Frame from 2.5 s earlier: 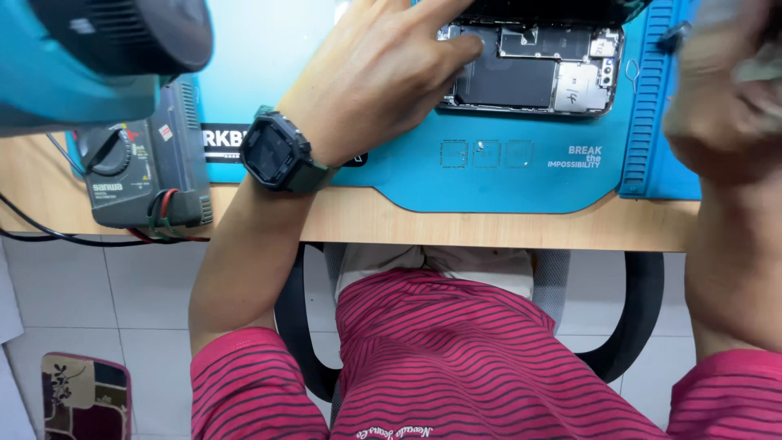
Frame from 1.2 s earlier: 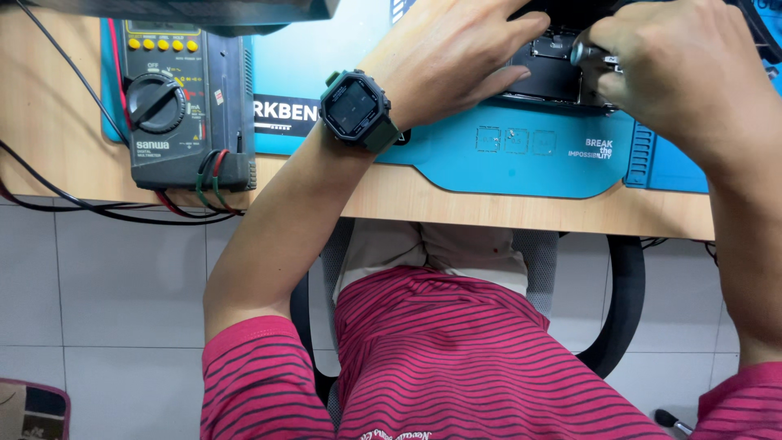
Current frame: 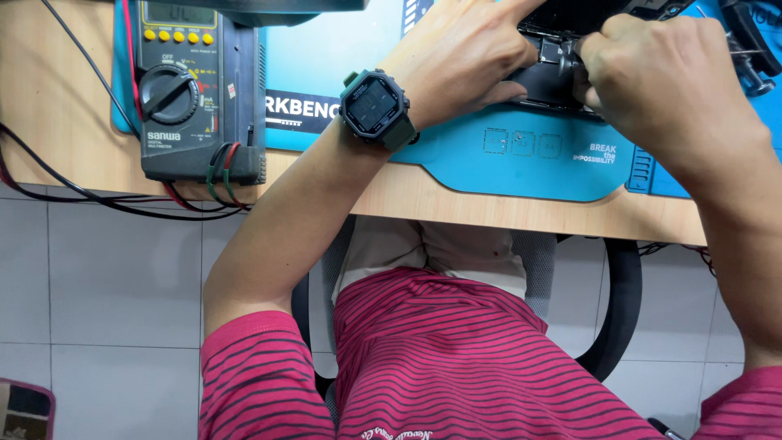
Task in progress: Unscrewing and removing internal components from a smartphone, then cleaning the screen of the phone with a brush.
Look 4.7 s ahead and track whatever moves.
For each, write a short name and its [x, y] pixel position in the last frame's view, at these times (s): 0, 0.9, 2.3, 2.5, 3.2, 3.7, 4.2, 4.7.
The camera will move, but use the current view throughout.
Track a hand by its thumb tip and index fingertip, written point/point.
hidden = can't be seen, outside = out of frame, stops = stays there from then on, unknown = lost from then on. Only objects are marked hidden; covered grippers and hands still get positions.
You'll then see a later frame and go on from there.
black phone screen marked 14: [593, 12] outside outside outside outside outside outside [612, 1]
silver precision screwdriver: [579, 55] [571, 51] [572, 83] [578, 84] [616, 88] outside outside outside
small metal shield plate: [552, 50] [552, 50] [552, 50] [552, 50] [552, 50] [736, 30] [768, 88] [736, 101]
left hand: [525, 97]/[502, 76] [517, 96]/[506, 69] [521, 95]/[524, 55] [522, 95]/[511, 65] [518, 89]/[512, 63] [518, 92]/[523, 63] [522, 96]/[534, 59] [525, 93]/[553, 46]
right hand: [599, 86]/[621, 76] [608, 69]/[625, 71] [606, 53]/[596, 69] [600, 49]/[597, 67] [643, 43]/[612, 58] [774, 26]/[764, 41] outside [746, 94]/[769, 65]

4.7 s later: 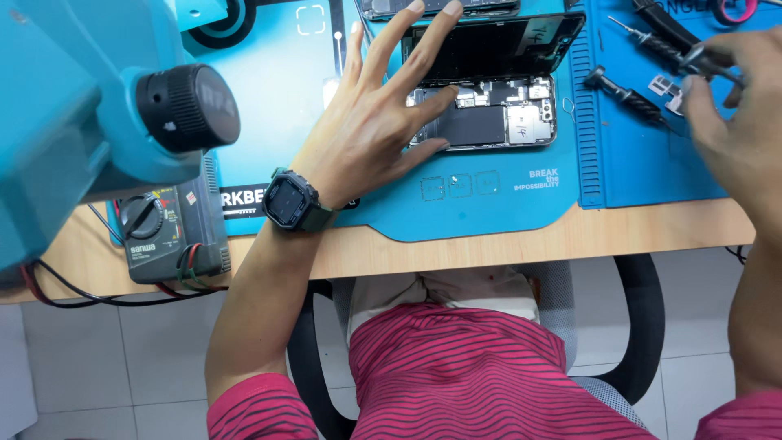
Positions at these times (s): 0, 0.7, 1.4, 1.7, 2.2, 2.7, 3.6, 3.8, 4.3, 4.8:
black phone screen marked 14: [499, 49] [496, 48] [490, 42] [488, 40] [485, 41] [490, 35] [478, 46] [473, 48] [478, 46] [485, 51]
silver precision screwdriver: [715, 67] [657, 78] stops
small metal shield plate: [679, 98] [687, 115] [687, 115] [687, 115] [687, 115] [687, 115] hidden hidden hidden hidden
left hand: [446, 143]/[455, 99] [450, 159]/[453, 91] [447, 159]/[450, 88] [447, 159]/[441, 93] [450, 157]/[453, 81] [448, 155]/[449, 74] [446, 151]/[456, 64] [446, 155]/[456, 64] [445, 154]/[456, 56] [447, 157]/[455, 46]
right hand: [692, 86]/[707, 54] [523, 114]/[525, 94] [488, 87]/[511, 101] [470, 115]/[470, 106] [481, 95]/[498, 112] [491, 98]/[490, 111] [509, 77]/[519, 104] [522, 82]/[526, 106] [508, 92]/[505, 107] [506, 97]/[487, 107]

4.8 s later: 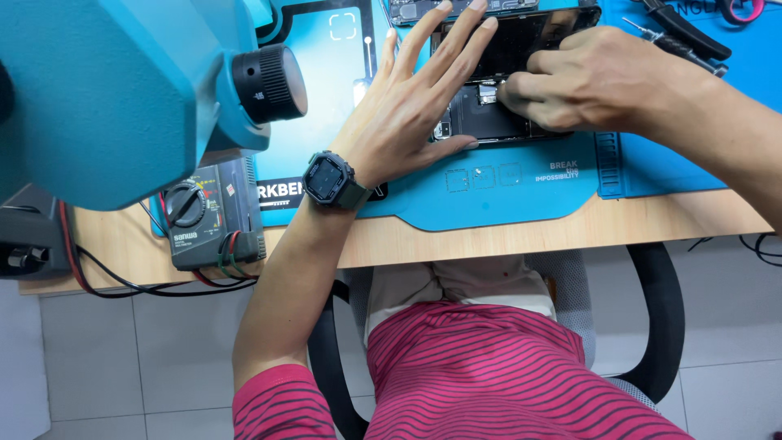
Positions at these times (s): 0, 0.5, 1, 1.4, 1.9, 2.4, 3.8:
left hand: [475, 147]/[490, 37] [475, 148]/[490, 34] [474, 145]/[492, 35] [476, 143]/[490, 33] [478, 143]/[489, 30] [481, 140]/[492, 32] [484, 114]/[489, 12]
right hand: [532, 88]/[514, 98] [532, 94]/[523, 100] [540, 45]/[547, 50] [547, 74]/[552, 66] [546, 71]/[549, 55] [571, 60]/[557, 72] [575, 28]/[570, 16]

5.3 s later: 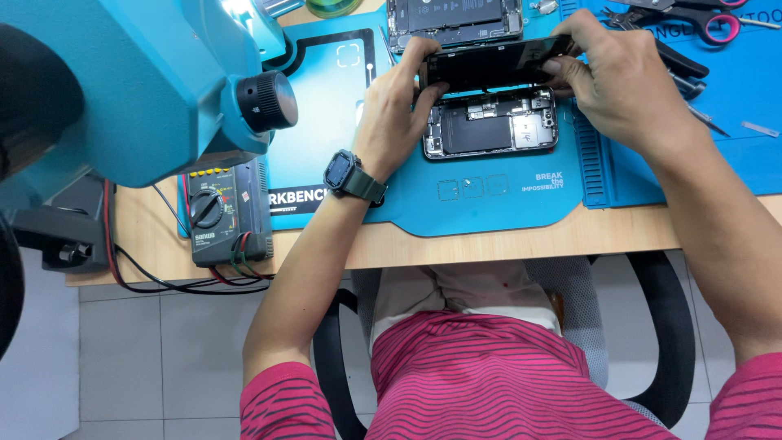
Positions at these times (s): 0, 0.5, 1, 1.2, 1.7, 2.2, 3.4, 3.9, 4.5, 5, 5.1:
black phone screen marked 14: [499, 65] outside [502, 27] [512, 41] [508, 64] [501, 87] [498, 92] [488, 72] [463, 57] [436, 66] [436, 73]
left hand: [442, 91]/[438, 63] [428, 46]/[400, 31] [463, 103]/[451, 77] [477, 120]/[452, 98] [498, 129]/[481, 97] [493, 133]/[488, 81] [441, 80]/[495, 74] [450, 93]/[480, 66] [424, 66]/[490, 62] [398, 59]/[470, 50] [396, 58]/[478, 61]
right hand: [554, 69]/[551, 47] outside [571, 17]/outside [587, 21]/outside [579, 29]/[576, 30] [567, 42]/[568, 55] [563, 47]/[557, 45] [477, 230]/[499, 66] [530, 125]/[523, 123] [506, 137]/[501, 121] [514, 157]/[535, 154]

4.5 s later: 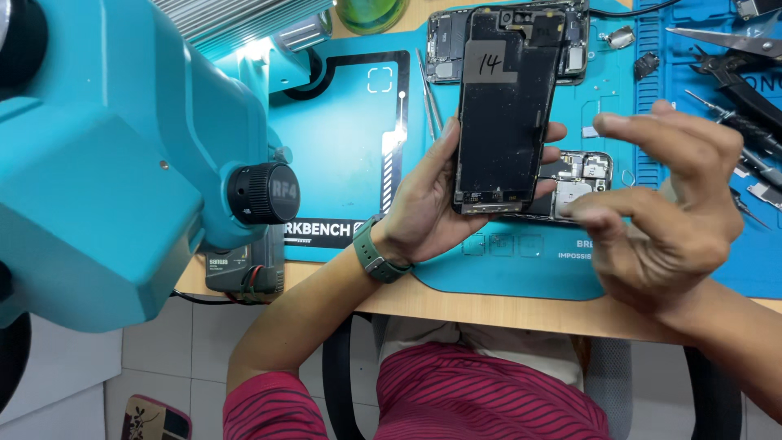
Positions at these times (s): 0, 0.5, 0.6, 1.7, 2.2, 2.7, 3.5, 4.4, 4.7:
black phone screen marked 14: [507, 110] [473, 122] [472, 130] [461, 137] [464, 116] [461, 147] [473, 165] [416, 127] [423, 135]
white cleaning toothbrush: hidden hidden hidden hidden hidden outside [579, 51] [421, 263] [459, 237]
left hand: [458, 123]/[540, 113] [428, 115]/[517, 103] [426, 111]/[524, 119] [421, 104]/[498, 64] [427, 90]/[518, 61] [422, 112]/[523, 107] [447, 127]/[542, 130] [366, 115]/[457, 70] [371, 119]/[464, 78]
right hand: [577, 220]/[569, 202] [545, 234]/[541, 213] [551, 261]/[579, 250] unknown

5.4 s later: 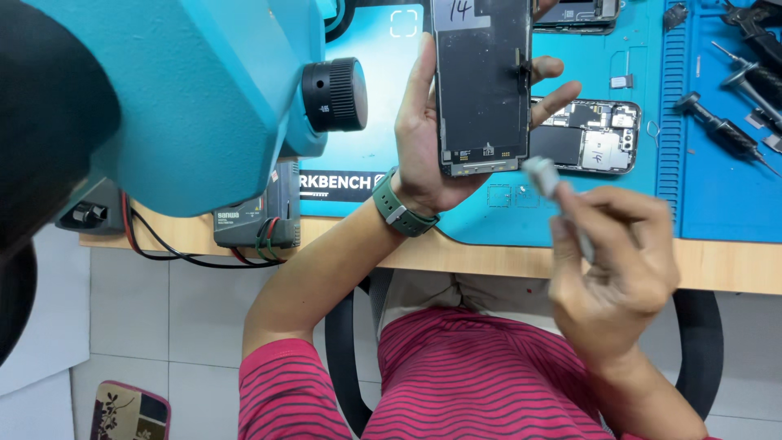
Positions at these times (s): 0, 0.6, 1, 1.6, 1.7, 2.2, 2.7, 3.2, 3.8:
black phone screen marked 14: [483, 76] [476, 67] [475, 67] [522, 79] [525, 81] [550, 114] [566, 132] [572, 153] [574, 154]
white cleaning toothbrush: [565, 205] [551, 183] [507, 172] [633, 125] [636, 134] [660, 113] outside [724, 124] outside
left hand: [428, 46]/[531, 36] [426, 47]/[519, 9] [422, 47]/[525, 7] [549, 108]/[573, 16] [552, 111]/[575, 18] [569, 149]/[607, 65] [582, 168]/[628, 71] [561, 116]/[625, 54] [556, 107]/[628, 63]
right hand: [563, 213]/[570, 193] [561, 194]/[556, 177] [517, 189]/[503, 178] [653, 143]/[638, 108] [648, 149]/[636, 143] [665, 133]/[664, 121] outside [674, 132]/[752, 89] outside

